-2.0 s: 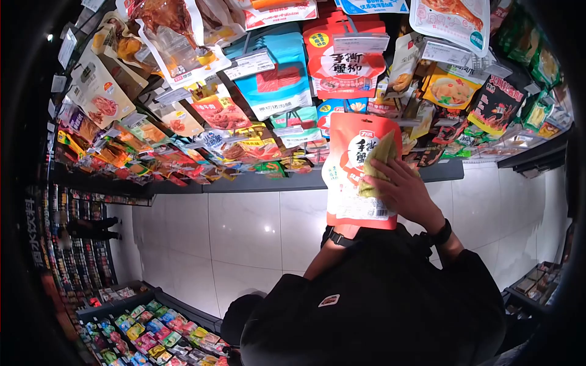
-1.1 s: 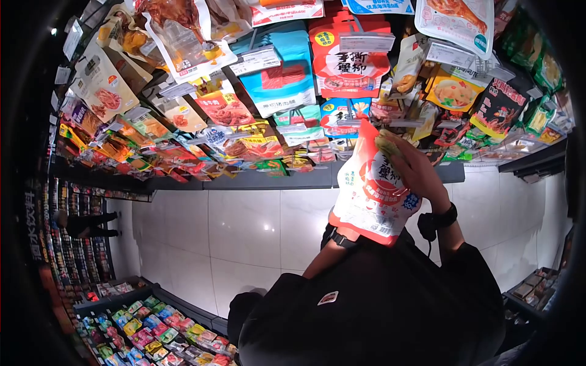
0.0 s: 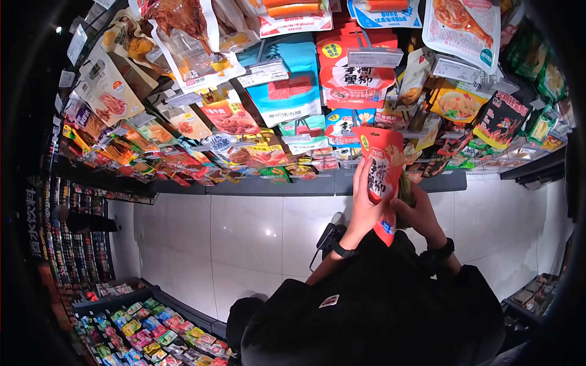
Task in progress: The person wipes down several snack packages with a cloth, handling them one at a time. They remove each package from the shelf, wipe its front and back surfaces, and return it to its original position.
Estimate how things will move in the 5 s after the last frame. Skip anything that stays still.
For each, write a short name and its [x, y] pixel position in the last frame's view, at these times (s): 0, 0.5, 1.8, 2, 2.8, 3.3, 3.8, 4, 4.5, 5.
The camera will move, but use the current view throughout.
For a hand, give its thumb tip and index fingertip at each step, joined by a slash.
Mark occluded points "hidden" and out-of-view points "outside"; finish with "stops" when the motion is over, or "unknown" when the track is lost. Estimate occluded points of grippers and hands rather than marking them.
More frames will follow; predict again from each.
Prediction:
red crab snack pouch: [383, 181] [379, 166] [353, 88] [355, 85] [359, 78] stops
yellow-green cloth: [405, 192] [426, 161] [407, 159] [402, 167] [388, 207] [373, 221] [401, 217] [413, 205] [415, 193] [431, 185]
blue and white crab stick pack: [385, 11] [385, 11] [385, 11] [385, 11] [385, 11] [385, 11] [385, 11] outside outside [376, 142]
left hand: [391, 191]/[372, 159] [366, 176]/[359, 153] [347, 89]/[335, 84] [348, 88]/[332, 84] [282, 365]/[271, 362] [354, 173]/[367, 157] [365, 2]/outside outside outside [366, 155]/[382, 129]
right hand: [393, 202]/[396, 185] [415, 172]/[414, 159] [410, 157]/[412, 149] [405, 164]/[407, 156] [389, 205]/[392, 198] [376, 219]/[380, 210] [403, 213]/[405, 205] [415, 200]/[416, 193] [417, 189]/[418, 181] [431, 182]/[429, 174]

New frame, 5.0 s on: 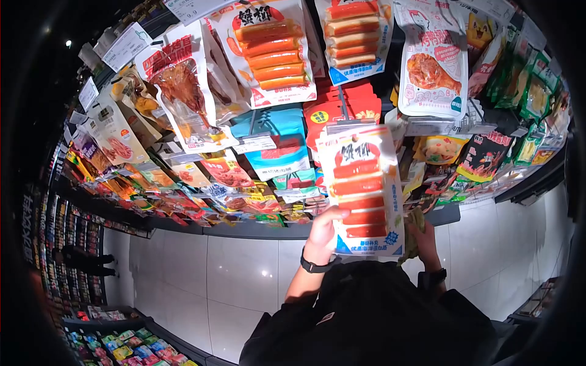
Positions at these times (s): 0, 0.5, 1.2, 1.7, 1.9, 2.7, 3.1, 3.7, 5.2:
yellow-green cloth: [414, 229] [380, 222] [386, 216] [371, 231] [380, 215] [373, 235] [369, 246] [385, 225] [373, 226]
blue and white crab stick pack: [362, 192] [380, 238] [385, 238] [383, 239] [377, 237] [367, 222] [357, 224] [362, 231] [361, 226]
left hand: [343, 214]/[359, 189] [357, 231]/[378, 226] [370, 244]/[383, 231] [377, 257]/[384, 231] [374, 254]/[379, 228] [346, 223]/[370, 214] [335, 226]/[360, 214] [335, 228]/[358, 219] [361, 222]/[363, 210]
right hand: [414, 226]/[412, 218] [392, 238]/[383, 222] [395, 230]/[387, 220] [384, 243]/[372, 236] [392, 230]/[381, 222] [376, 259]/[362, 254] [381, 269]/[361, 268] [393, 246]/[378, 244] [381, 236]/[371, 229]

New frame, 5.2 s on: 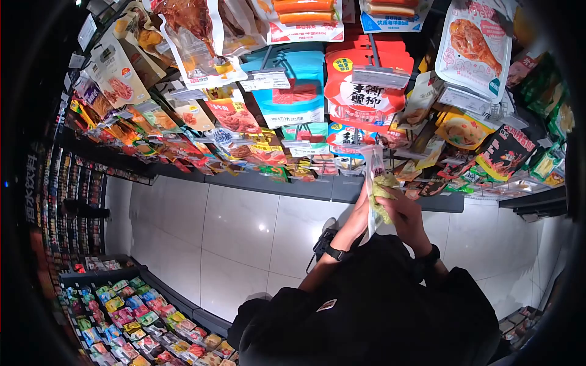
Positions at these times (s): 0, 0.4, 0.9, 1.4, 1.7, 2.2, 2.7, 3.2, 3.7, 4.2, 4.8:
yellow-green cloth: [385, 195] [383, 178] [369, 169] [381, 160] [381, 165] [381, 189] [384, 188] [426, 205] [459, 178] [444, 184] [429, 188]
blue and white crab stick pack: [371, 192] [372, 197] [375, 205] [374, 197] [368, 196] [358, 190] [369, 188] [394, 188] [412, 177] [426, 20] [426, 10]
left hand: [371, 189]/[375, 175] [346, 191]/[377, 187] [350, 189]/[385, 188] [358, 193]/[385, 184] [348, 191]/[382, 179] [339, 185]/[364, 171] [358, 192]/[377, 175] [411, 203]/[364, 140] [403, 183]/[402, 152] [424, 2]/outside outside
right hand: [391, 208]/[382, 198] [389, 195]/[377, 186] [375, 192]/[362, 179] [389, 172]/[383, 148] [392, 180]/[383, 161] [386, 214]/[375, 195] [392, 198]/[387, 174] [404, 218]/[409, 177] [449, 179]/[457, 159] [461, 179]/[462, 167] [443, 182]/[445, 172]

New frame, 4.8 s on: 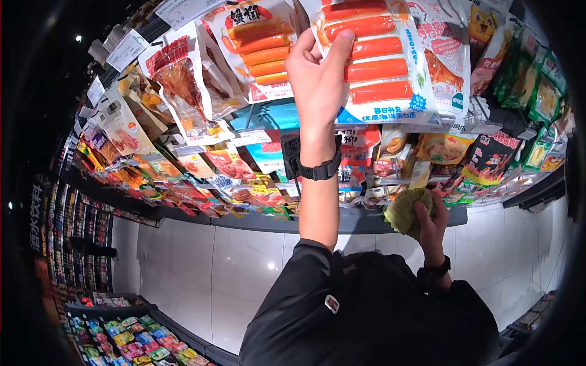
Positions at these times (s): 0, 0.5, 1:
yellow-green cloth: [407, 211] [410, 216] [419, 223]
blue and white crab stick pack: [374, 51] [351, 33] [347, 35]
left hand: [350, 35]/[346, 27] [348, 44]/[318, 32] [427, 80]/[385, 56]
right hand: [420, 203]/[422, 193] [420, 208]/[421, 199] [425, 214]/[428, 206]

